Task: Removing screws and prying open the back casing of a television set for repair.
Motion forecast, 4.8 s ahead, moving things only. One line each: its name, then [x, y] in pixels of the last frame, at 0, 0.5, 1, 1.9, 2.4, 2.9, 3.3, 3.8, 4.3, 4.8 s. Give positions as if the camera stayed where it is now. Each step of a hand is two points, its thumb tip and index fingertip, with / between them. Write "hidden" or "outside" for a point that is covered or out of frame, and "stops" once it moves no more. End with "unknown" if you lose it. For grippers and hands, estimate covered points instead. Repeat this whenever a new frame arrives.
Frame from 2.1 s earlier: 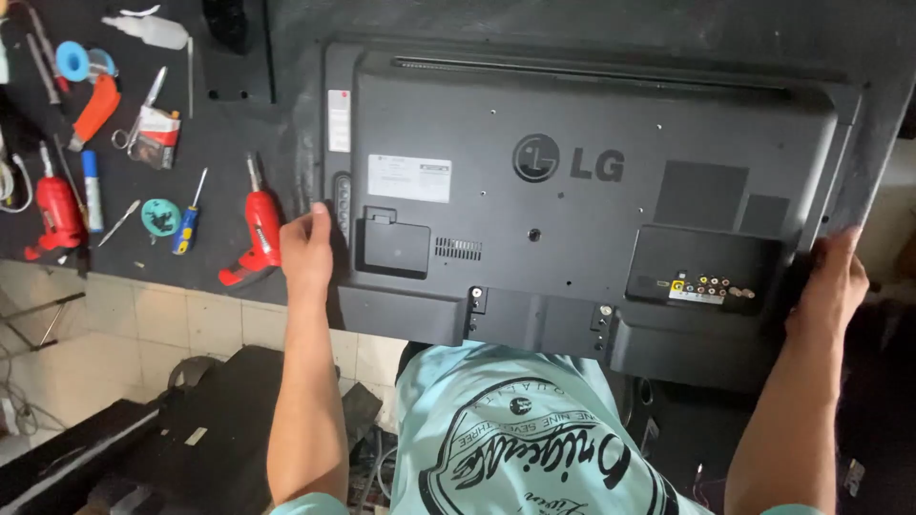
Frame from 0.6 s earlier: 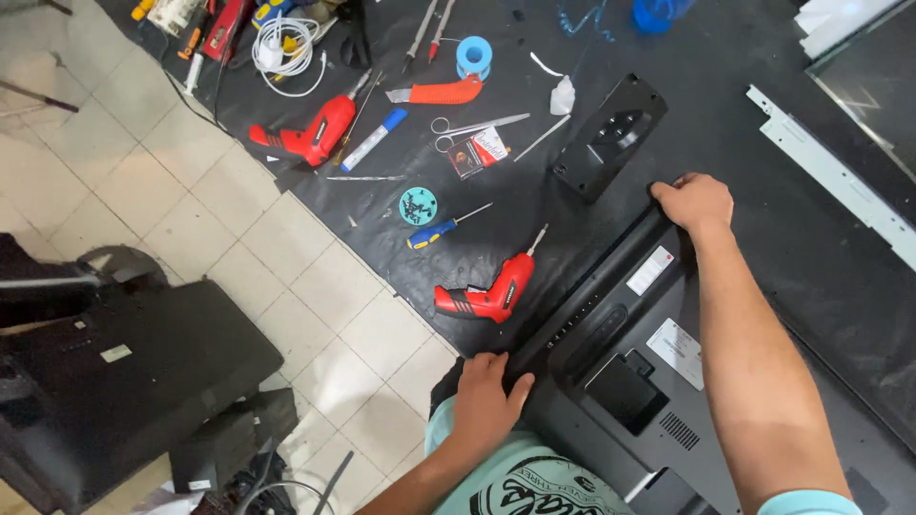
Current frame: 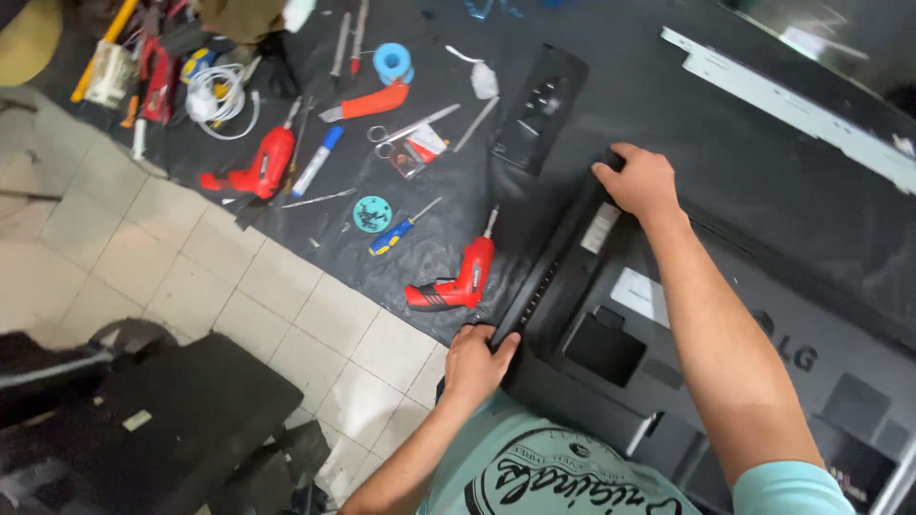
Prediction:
black LG television: [737, 389] [746, 375] [739, 376] [745, 379] [717, 360] [756, 381] [816, 407] [826, 414] [733, 380] [714, 375]
left hand: [516, 337]/[492, 334] [565, 436]/[606, 377] [579, 439]/[600, 372] [582, 436]/[611, 377] outside/[799, 506] outside outside outside outside/[903, 336] [912, 340]/[880, 320]
right hand: [600, 166]/[613, 151] [721, 491]/[774, 441] outside/[836, 493] outside/[840, 498] outside outside outside outside outside outside

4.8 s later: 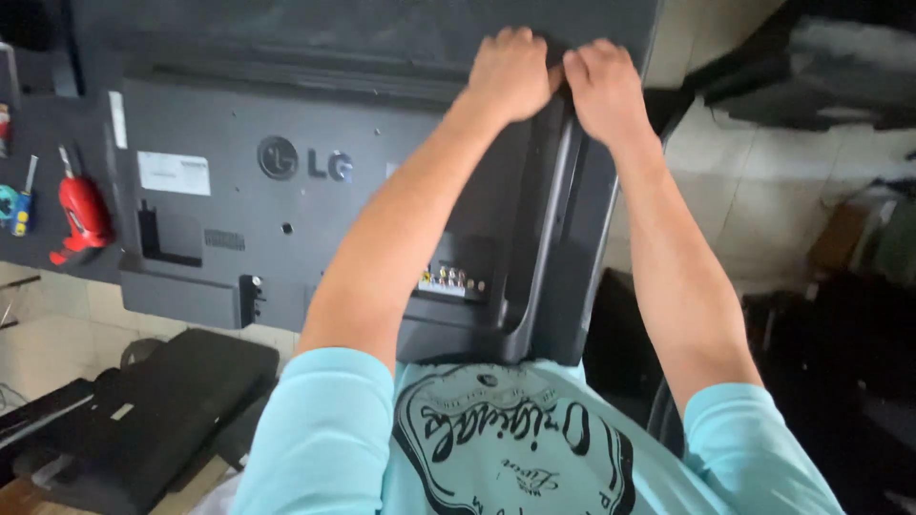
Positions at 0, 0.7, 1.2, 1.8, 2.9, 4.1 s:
black LG television: [315, 215] [292, 221] [250, 228] [273, 221] [325, 210] [242, 236]
left hand: [563, 65]/[535, 57] [141, 277]/[137, 276] [119, 239]/[124, 223] [111, 249]/[130, 227] [89, 258]/[102, 298] [206, 322]/[194, 253]
right hand: [574, 57]/[583, 82] [502, 116]/[502, 92] [445, 255]/[506, 240] [529, 239]/[537, 279] [619, 314]/[623, 286] [389, 358]/[400, 283]

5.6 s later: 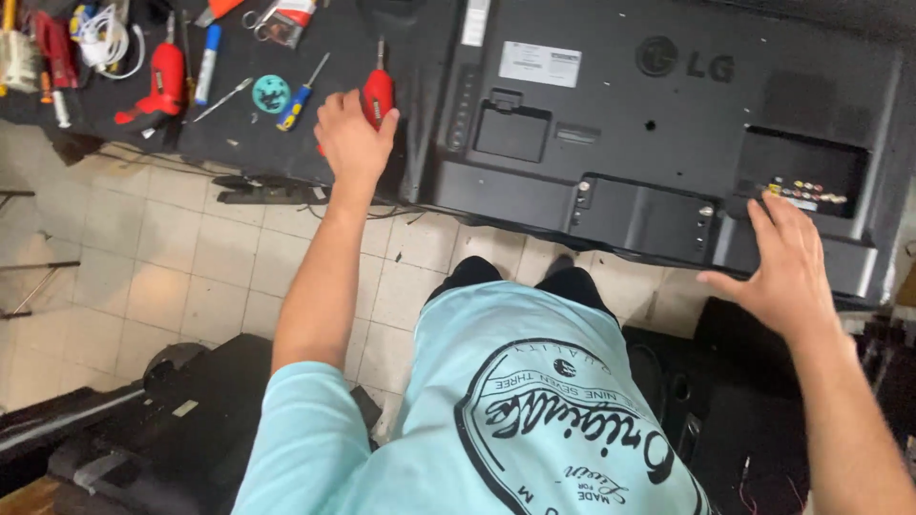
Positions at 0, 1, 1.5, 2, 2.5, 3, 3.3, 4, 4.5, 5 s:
black LG television: [673, 114] [683, 156] stops
red cordless screwdriver: [376, 103] [559, 319] [551, 314] [550, 311] [557, 313] [556, 315] [553, 319] [649, 352] [657, 331] [656, 329]
left hand: [393, 113]/[359, 98] [575, 344]/[549, 309] [563, 343]/[540, 303] [560, 341]/[537, 300] [570, 330]/[542, 306] [572, 335]/[543, 309] [567, 338]/[542, 312] [669, 398]/[647, 338] [664, 376]/[652, 323] [664, 370]/[657, 322]
right hand: [702, 278]/[755, 203] [569, 258]/[553, 248] [568, 255]/[551, 251] [570, 253]/[552, 249] [576, 245]/[558, 237] [577, 242]/[558, 236] [573, 243]/[557, 239] [685, 302]/[676, 298] [684, 271]/[669, 262] [682, 272]/[668, 264]

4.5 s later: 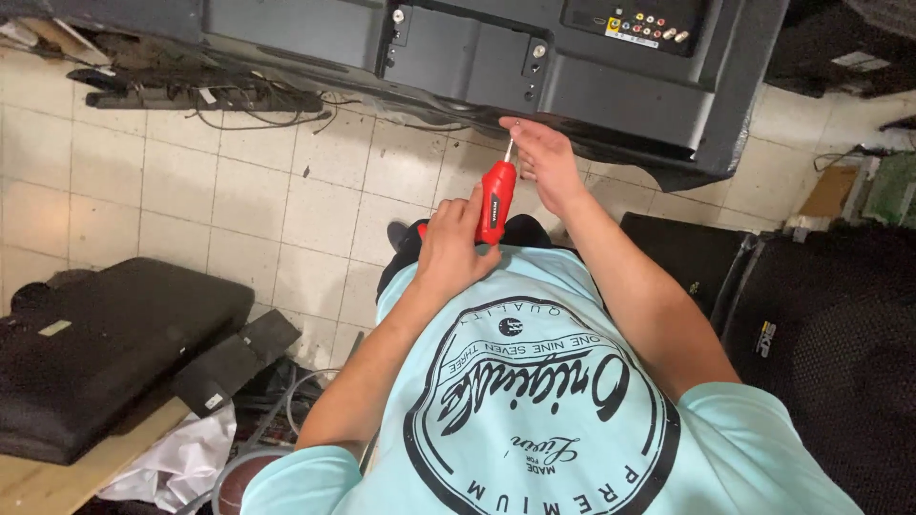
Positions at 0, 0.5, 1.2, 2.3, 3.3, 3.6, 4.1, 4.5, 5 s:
black LG television: [515, 11] [515, 11] [515, 11] [515, 11] [515, 11] outside outside outside outside
red cordless screwdriver: [495, 203] [502, 205] [497, 208] outside outside stops
left hand: [492, 247]/[478, 187] [502, 245]/[490, 190] [500, 256]/[486, 188] [151, 9]/outside outside outside outside outside outside
right hand: [513, 127]/[504, 121] [512, 129]/[503, 124] [523, 122]/[506, 125] outside outside [703, 84]/[708, 139] [726, 45]/[711, 121] [726, 71]/[693, 127] [731, 86]/[707, 136]

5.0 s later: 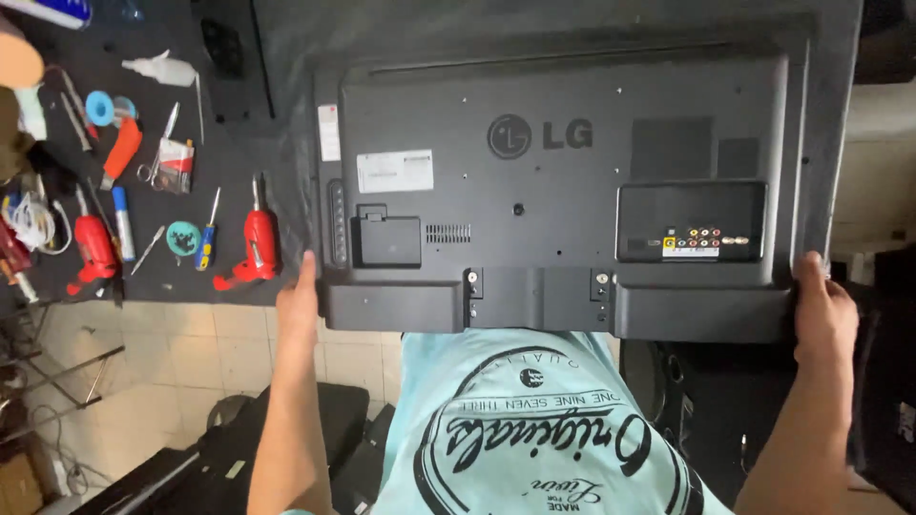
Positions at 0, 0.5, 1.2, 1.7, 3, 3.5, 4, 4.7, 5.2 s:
black LG television: [544, 193] [551, 201] [559, 206] [554, 208] [547, 186] [543, 167] [550, 189] [545, 189] [541, 181]
left hand: [308, 253]/[309, 279] [316, 255]/[329, 287] [327, 50]/[311, 71] [300, 36]/[310, 78] [431, 328]/[417, 258] [430, 322]/[410, 250] [428, 337]/[411, 265] [562, 334]/[560, 256] [725, 324]/[764, 243]
right hand: [810, 256]/[794, 287] [808, 253]/[792, 280] [824, 43]/[807, 84] [797, 18]/[810, 44] [679, 332]/[684, 251] [688, 316]/[691, 227] [694, 356]/[699, 248] [681, 326]/[690, 258] [730, 317]/[819, 275]

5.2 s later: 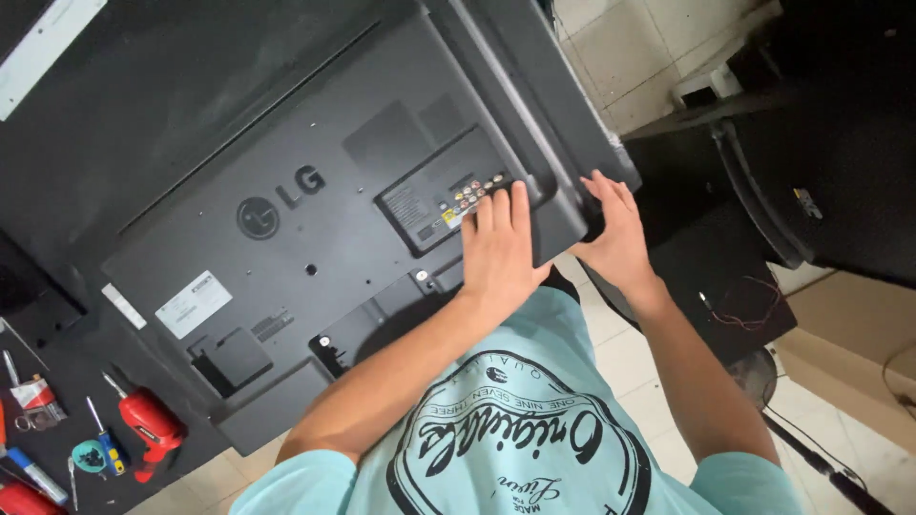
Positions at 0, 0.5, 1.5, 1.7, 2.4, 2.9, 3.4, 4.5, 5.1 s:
black LG television: [322, 243] [342, 231] [333, 246] [325, 256] [251, 330] [206, 363] [192, 379] [243, 442] [257, 430]
thin metal pry tool: [73, 479] [73, 479] [73, 479] [73, 479] [73, 479] [169, 464] [268, 449] [301, 430] [319, 416]
left hand: [544, 263]/[517, 186] [545, 269]/[516, 189] [560, 273]/[525, 190] [564, 266]/[515, 203] outside/[143, 504] [60, 501]/[59, 503] [267, 452]/[275, 443] [301, 433]/[308, 423] [322, 418]/[323, 410]
right hand: [560, 246]/[597, 171] [588, 236]/[590, 168] [612, 209]/[597, 178] [566, 217]/[551, 183] [318, 426]/[259, 386] [280, 443]/[238, 384] [306, 444]/[258, 401] [322, 434]/[243, 422] [346, 423]/[259, 418]

